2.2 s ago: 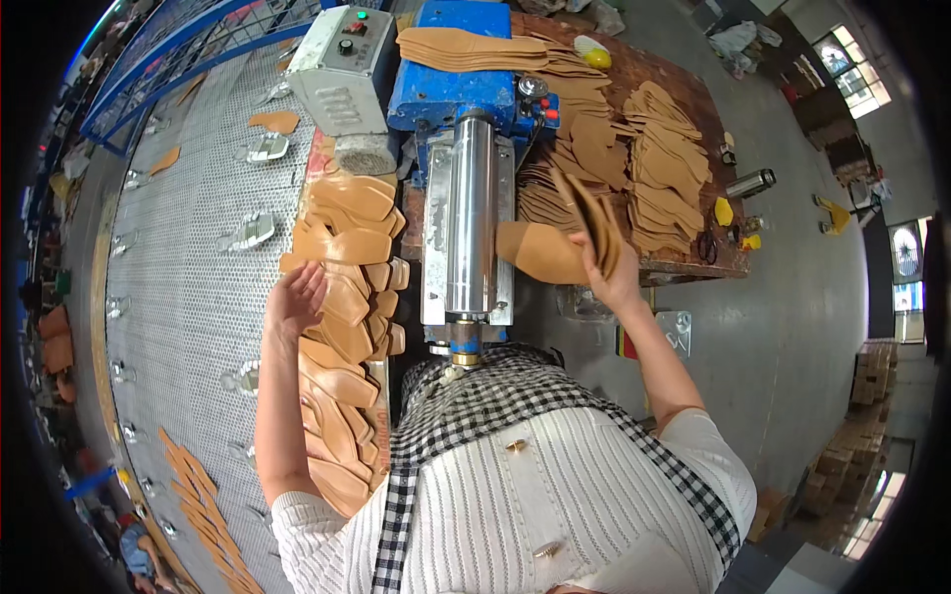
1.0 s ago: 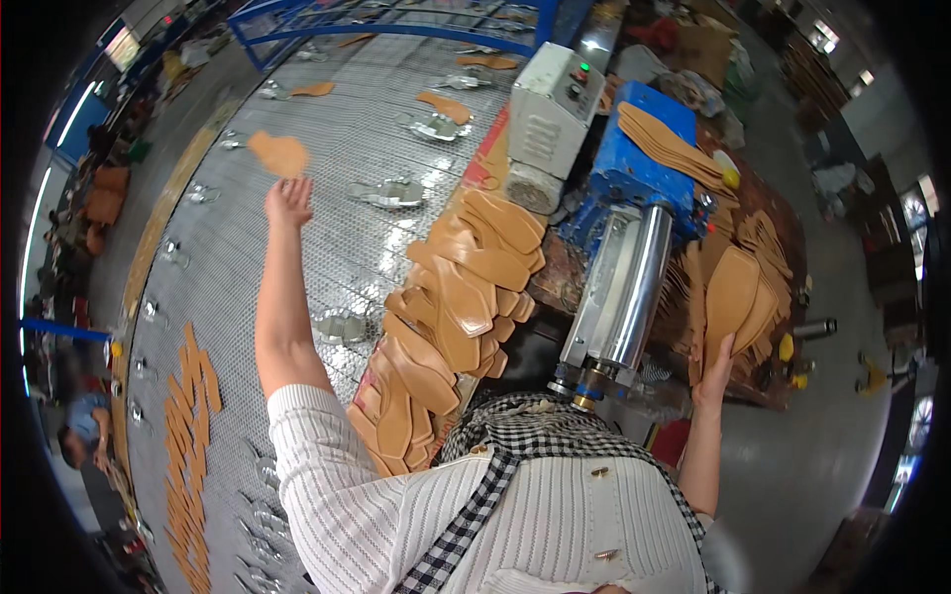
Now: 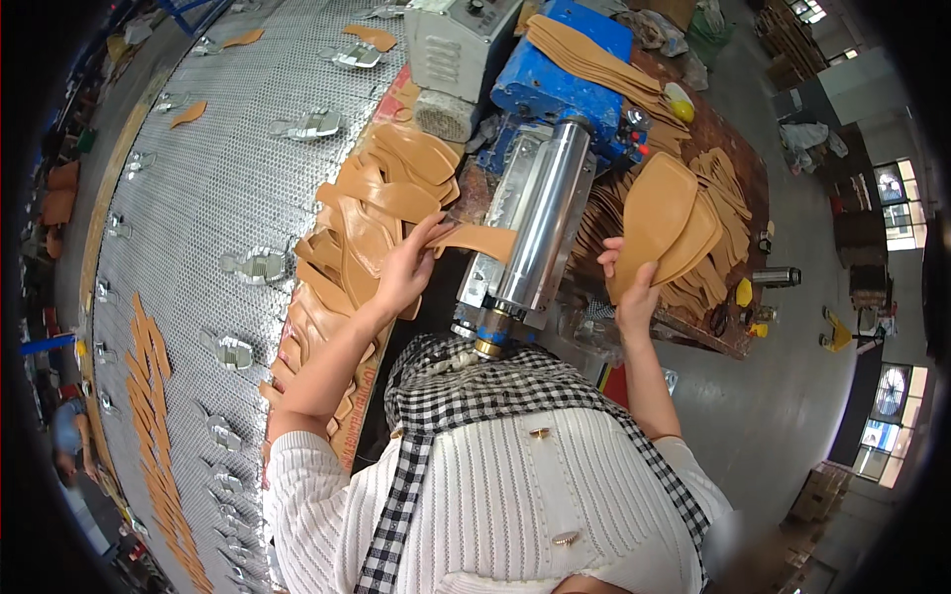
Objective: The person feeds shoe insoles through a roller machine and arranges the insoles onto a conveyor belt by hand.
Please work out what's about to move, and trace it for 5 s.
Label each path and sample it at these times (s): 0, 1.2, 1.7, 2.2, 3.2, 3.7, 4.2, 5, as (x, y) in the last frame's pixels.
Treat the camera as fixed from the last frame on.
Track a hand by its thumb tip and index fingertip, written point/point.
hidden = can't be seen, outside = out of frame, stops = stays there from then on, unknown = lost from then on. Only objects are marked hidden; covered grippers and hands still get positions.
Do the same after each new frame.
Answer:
tan insole: (478, 239) (214, 69) (226, 43) stops
tan insole: hidden (629, 276) (560, 261) (455, 261) (157, 194) stops
tan insole: hidden hidden hidden hidden (527, 246) (300, 270) (141, 250) (141, 250)
tan insole: hidden hidden hidden hidden (632, 244) (658, 225) (605, 260) (414, 237)
stack of tan insoles: (664, 223) (684, 287) (615, 255) (653, 227) hidden hidden hidden hidden
left hand: (430, 256)/(444, 220) (267, 122)/(267, 132) (432, 231)/(433, 197) (425, 296)/(430, 249) (463, 252)/(498, 216) (324, 283)/(324, 269) (242, 244)/(254, 237) (391, 289)/(384, 255)
right hand: (656, 263)/(618, 245) (650, 299)/(649, 287) (601, 261)/(594, 257) (645, 254)/(618, 240) (594, 265)/(587, 247) (645, 239)/(628, 239) (615, 290)/(621, 264) (687, 260)/(698, 246)

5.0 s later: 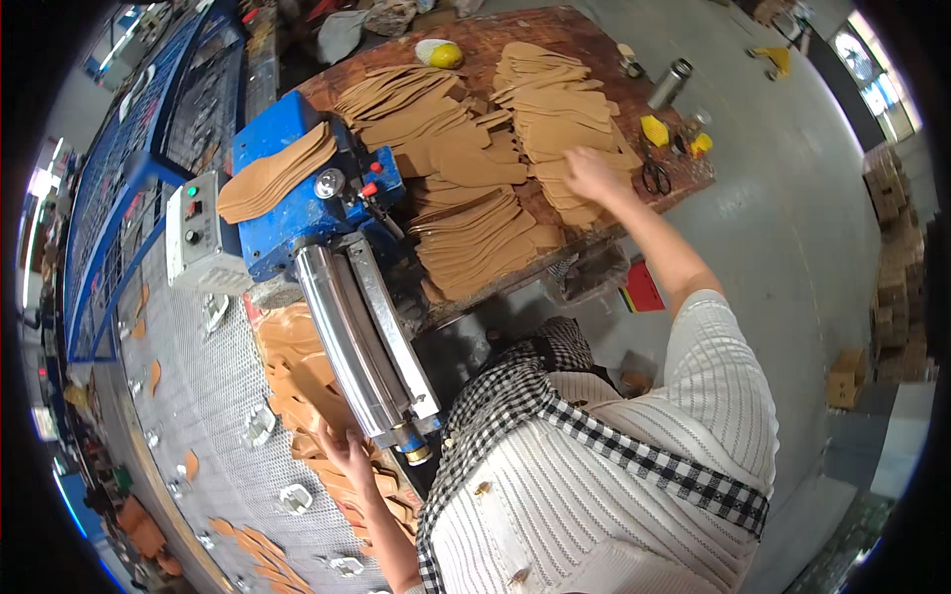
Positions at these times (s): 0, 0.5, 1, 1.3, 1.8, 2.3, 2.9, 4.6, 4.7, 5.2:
tan insole: (315, 401) (304, 471) (250, 504) (206, 539) (186, 534) stops
tan insole: hidden hidden hidden hidden hidden (468, 294) (385, 354) hidden hidden (170, 226)
tan insole: hidden hidden hidden hidden hidden hidden (497, 211) (331, 343) (326, 345) (205, 314)
tan insole: hidden hidden hidden hidden hidden hidden hidden (445, 271) (443, 271) (473, 302)
stack of tan insoles: (572, 171) (572, 171) (608, 150) (586, 161) (492, 262) (435, 294) (428, 259) (416, 296) (431, 284) hidden
left hand: (349, 431)/(323, 415) (355, 435)/(329, 427) (282, 526)/(281, 525) (249, 510)/(249, 499) (277, 444)/(279, 436) (327, 401)/(318, 384) (355, 417)/(336, 394) (291, 447)/(276, 415) (279, 443)/(265, 412) (239, 344)/(247, 338)
right hand: (570, 179)/(570, 155) (611, 182)/(601, 152) (596, 162)/(607, 136) (624, 171)/(630, 172) (534, 261)/(526, 261) (457, 322)/(448, 273) (475, 283)/(447, 273) (484, 278)/(440, 273) (490, 271)/(456, 277) (520, 273)/(511, 252)

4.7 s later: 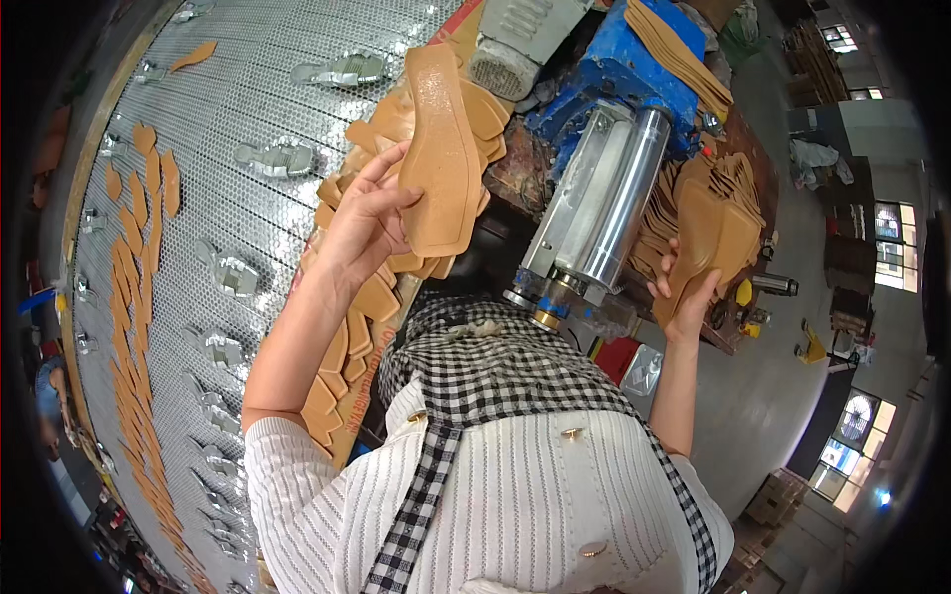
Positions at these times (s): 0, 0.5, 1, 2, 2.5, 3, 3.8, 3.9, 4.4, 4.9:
tan insole: (440, 151) (338, 14) outside stops
tan insole: (695, 238) (647, 261) (554, 206) (352, 97) (291, 65) stops
tan insole: hidden (708, 272) (693, 253) (704, 279) (672, 277) (628, 237) (253, 174) (270, 173) (328, 150) (328, 150)
left hand: (416, 187)/(415, 144) (391, 65)/(405, 71) (514, 214)/(557, 191) (348, 152)/(337, 106) (328, 115)/(337, 113) (525, 206)/(579, 181) (275, 184)/(281, 172) (287, 185)/(300, 178) (317, 170)/(324, 165) (340, 197)/(348, 192)
right hand: (721, 269)/(677, 243) (691, 278)/(694, 262) (671, 256)/(662, 234) (694, 282)/(682, 266) (671, 296)/(688, 270) (615, 280)/(626, 233) (643, 266)/(649, 242) (642, 274)/(649, 253) (662, 218)/(671, 207) (669, 211)/(669, 206)

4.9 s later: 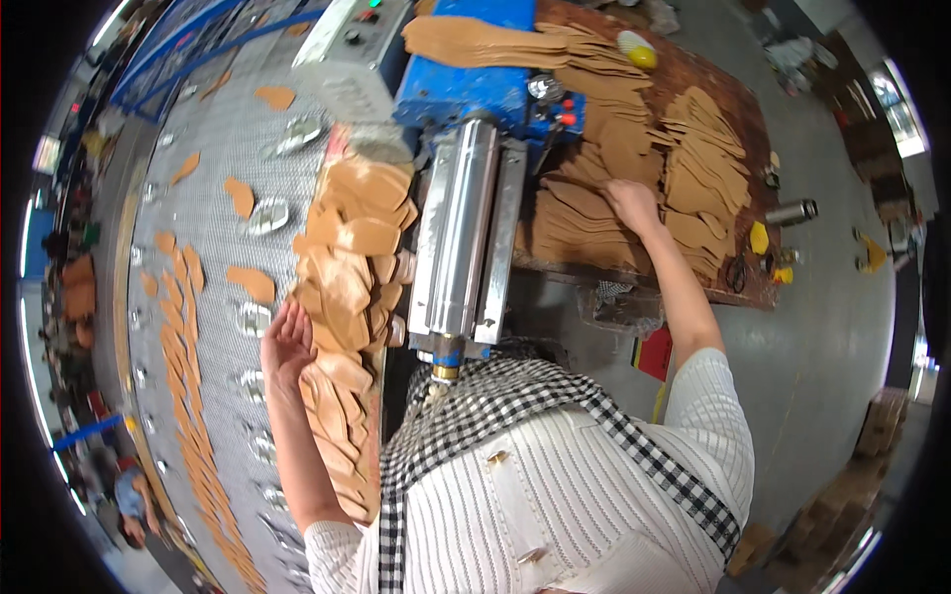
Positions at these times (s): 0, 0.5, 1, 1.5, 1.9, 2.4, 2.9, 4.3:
tan insole: (627, 153) (588, 190) (475, 254) (475, 327) (480, 341) (482, 261) (469, 345) (490, 165)
left hand: (285, 308)/(292, 302) (362, 282)/(347, 231) (429, 276)/(450, 245) (427, 308)/(449, 284) (433, 322)/(456, 305) (428, 277)/(449, 252) (422, 322)/(445, 300) (445, 178)/(460, 160)
right hand: (610, 189)/(609, 184) (603, 226)/(593, 210) (513, 262)/(468, 248) (513, 298)/(464, 285) (517, 319)/(465, 301) (510, 271)/(463, 242) (501, 305)/(458, 286) (513, 178)/(486, 142)

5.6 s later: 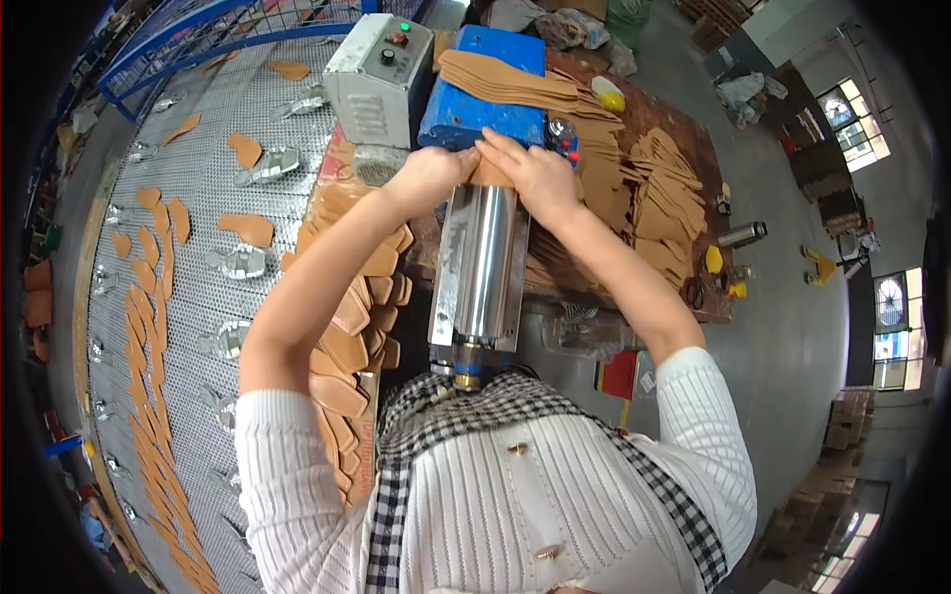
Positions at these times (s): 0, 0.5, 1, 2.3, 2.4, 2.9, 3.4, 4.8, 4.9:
tan insole: (495, 168) (560, 270) (529, 297) (139, 331) (119, 338) (111, 375) stops
tan insole: hidden hidden hidden hidden hidden (550, 290) (447, 294) (129, 339) (133, 342)
left hand: (463, 168)/(486, 142) (449, 276)/(479, 244) (399, 294)/(397, 269) (139, 358)/(142, 348) (144, 342)/(150, 331) (330, 276)/(338, 272) (407, 320)/(411, 280) (134, 365)/(146, 361) (134, 364)/(145, 360)
right hand: (525, 168)/(485, 143) (567, 308)/(555, 276) (576, 304)/(566, 280) (588, 239)/(592, 225) (610, 238)/(618, 232) (580, 300)/(573, 274) (583, 256)/(576, 225) (184, 254)/(179, 259) (186, 257)/(182, 262)

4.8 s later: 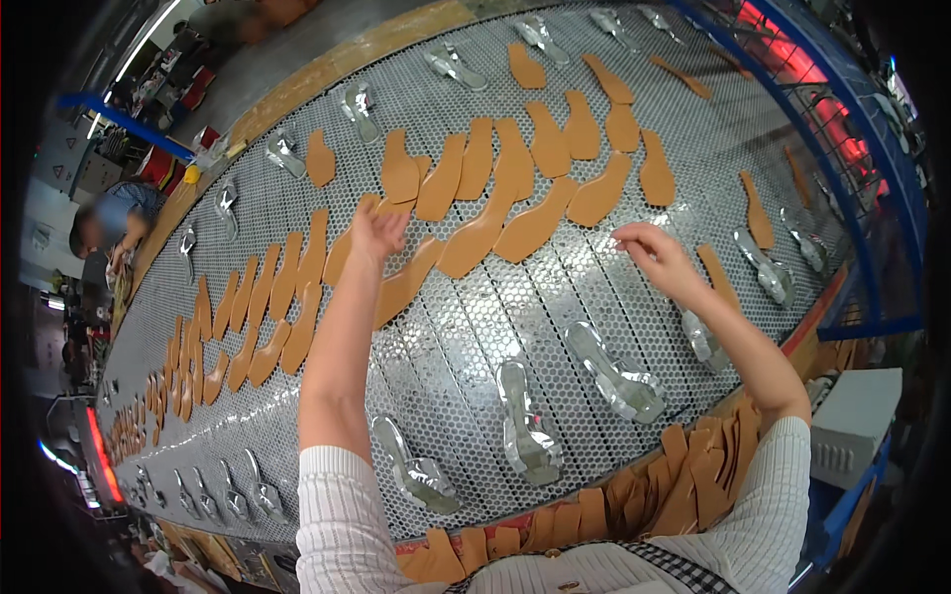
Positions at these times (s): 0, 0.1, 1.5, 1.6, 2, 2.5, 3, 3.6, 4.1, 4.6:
tan insole: (606, 79) (606, 79) (606, 79) (606, 79) (525, 110) (545, 104) (588, 102) (595, 110) stops
tan insole: (398, 166) (396, 169) (403, 126) stops
tan insole: (535, 220) (535, 220) (522, 230) (500, 242) (495, 258) (495, 258) (495, 258) (452, 260) hidden hidden
tan insole: (599, 190) (599, 190) (568, 220) (541, 240) (535, 244) (535, 244) (535, 244) (472, 280) (365, 347) (397, 343)
tan insole: (655, 168) (655, 168) (621, 183) (600, 200) (594, 195) (594, 195) (594, 195) (513, 266) (402, 331) hidden
tan insole: (477, 230) (477, 230) (468, 233) (448, 244) (459, 249) (470, 231) (469, 233) hidden hidden hidden
left hand: (374, 200)/(391, 208) (373, 193)/(390, 201) (464, 202)/(433, 162) (468, 226)/(444, 186) (468, 258)/(454, 226) (469, 260)/(455, 228) (467, 260)/(453, 228) (457, 273)/(436, 240) (339, 337)/(314, 297) (237, 356)/(214, 350)
right hand: (631, 248)/(617, 241) (622, 245)/(609, 240) (548, 176)/(563, 150) (522, 207)/(534, 176) (523, 149)/(521, 142) (538, 137)/(547, 122) (601, 117)/(604, 107) (461, 229)/(474, 190) (372, 285)/(377, 244) (396, 278)/(395, 239)

